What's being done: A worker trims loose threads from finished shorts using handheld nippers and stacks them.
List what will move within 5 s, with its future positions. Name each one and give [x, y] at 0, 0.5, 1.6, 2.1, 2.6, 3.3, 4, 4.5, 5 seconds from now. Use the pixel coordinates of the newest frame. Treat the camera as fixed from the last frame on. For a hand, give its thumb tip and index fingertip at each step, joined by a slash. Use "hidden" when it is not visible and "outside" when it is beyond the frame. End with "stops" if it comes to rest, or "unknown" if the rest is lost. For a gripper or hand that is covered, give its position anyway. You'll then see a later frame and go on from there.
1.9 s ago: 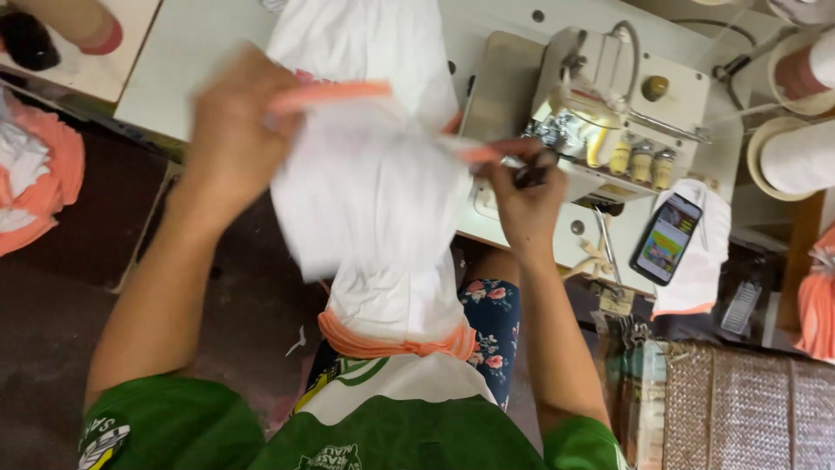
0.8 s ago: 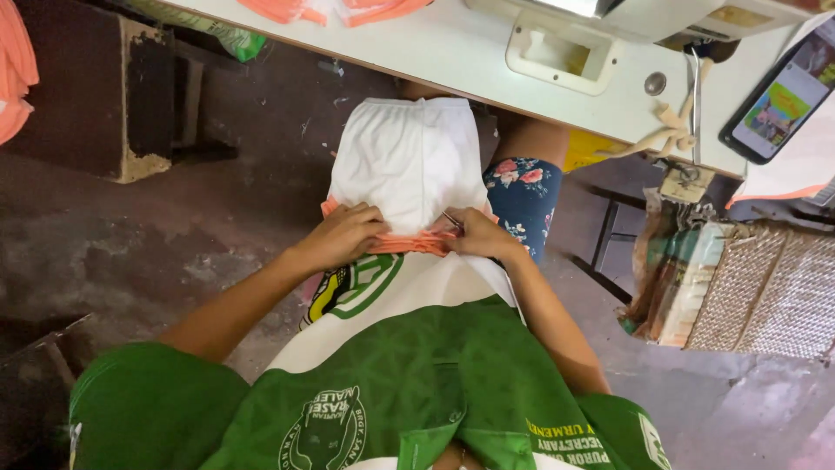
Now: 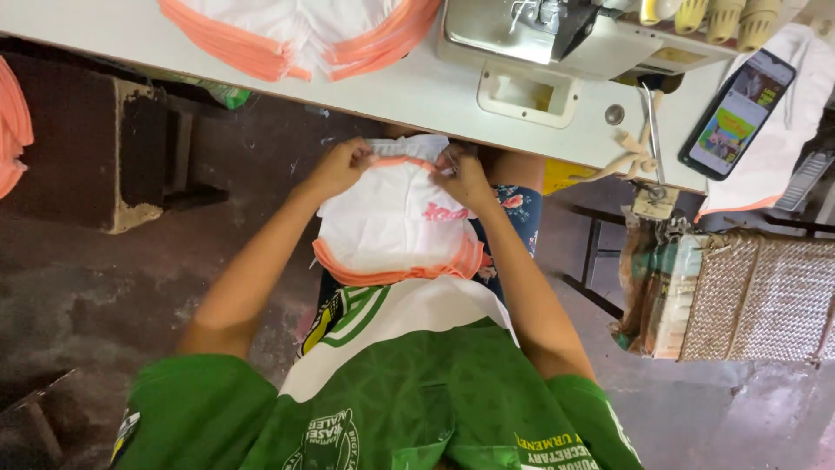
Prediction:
black thread nippers: hidden hidden [606, 116] [593, 114] [602, 103] [608, 95] [580, 91] [580, 100] [571, 86]
white shorts with orange trim: [398, 215] [403, 212] [467, 92] [490, 79] [479, 78] [491, 69] outside outside [461, 66]
left hand: [375, 164]/[375, 158] [401, 163]/[391, 160] [554, 72]/[552, 30] outside outside [520, 64]/[492, 13] [479, 63]/[511, 56] outside [440, 60]/[439, 70]
right hand: [434, 175]/[434, 164] [423, 173]/[430, 159] [556, 98]/[553, 105] [555, 83]/[556, 94] [565, 72]/[566, 89] [576, 70]/[570, 77] [538, 67]/[531, 85] [550, 60]/[540, 87] [554, 61]/[520, 84]

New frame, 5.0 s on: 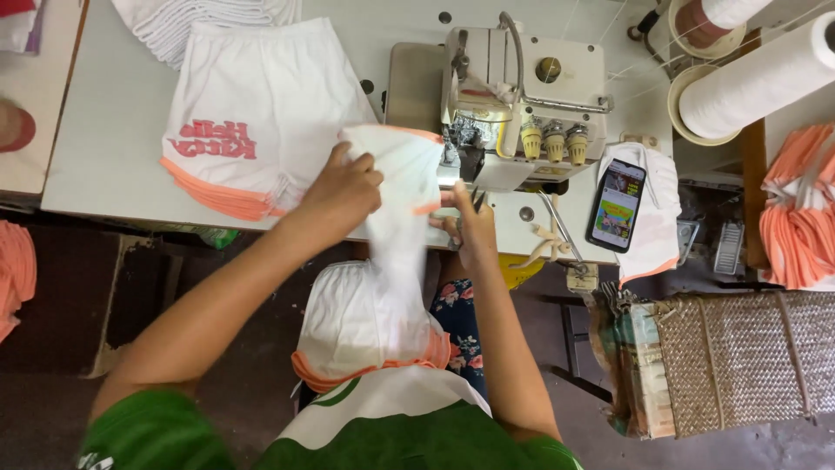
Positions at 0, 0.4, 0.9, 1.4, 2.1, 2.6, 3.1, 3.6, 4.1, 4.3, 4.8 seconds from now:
black thread nippers: [476, 200] [485, 207] [416, 163] [446, 198] [459, 215] [341, 179] [414, 344] [417, 290] [422, 279] [424, 274] [428, 263]
white shorts with orange trim: [398, 196] [406, 180] [398, 144] [388, 208] [317, 300] [193, 139] [276, 193] stops
white shorts with orange trim: [365, 324] [365, 324] [365, 324] [365, 324] [365, 324] [365, 324] [363, 314] [367, 310] [367, 307] [372, 305] [368, 298]
left hand: [380, 194]/[379, 200] [434, 171]/[442, 143] [432, 134]/[439, 99] [394, 179]/[386, 134] [278, 268]/[289, 249] [137, 171]/[146, 154] [356, 377]/[354, 374] [350, 320]/[355, 317] [363, 305]/[357, 299] [360, 283]/[354, 279] [362, 275]/[354, 269]
right hand: [458, 185]/[442, 203] [455, 198]/[458, 201] [415, 163]/[413, 158] [435, 213]/[430, 181] [423, 233]/[416, 225] [329, 168]/[314, 163] [407, 361]/[399, 355] [407, 309]/[398, 306] [392, 303]/[391, 295] [395, 280]/[394, 275] [402, 284]/[406, 275]

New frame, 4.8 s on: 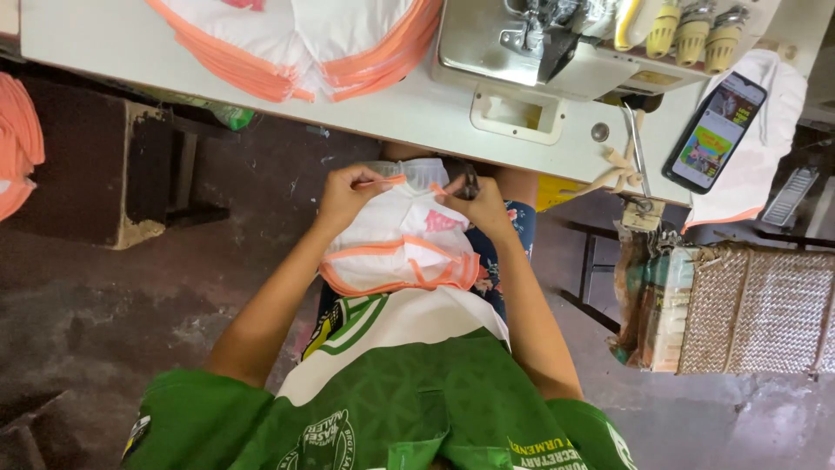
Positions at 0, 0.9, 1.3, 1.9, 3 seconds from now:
black thread nippers: [470, 183] [586, 137] [575, 127] [580, 119] [558, 100]
white shorts with orange trim: [399, 215] [480, 115] [476, 112] [485, 107] outside
left hand: [393, 187]/[385, 180] [532, 94]/[539, 53] [502, 15]/outside [486, 45]/[488, 46] [452, 83]/[491, 65]
right hand: [437, 203]/[443, 193] [544, 112]/[547, 112] [538, 103]/[542, 105] [550, 92]/[540, 94] [517, 75]/[515, 99]

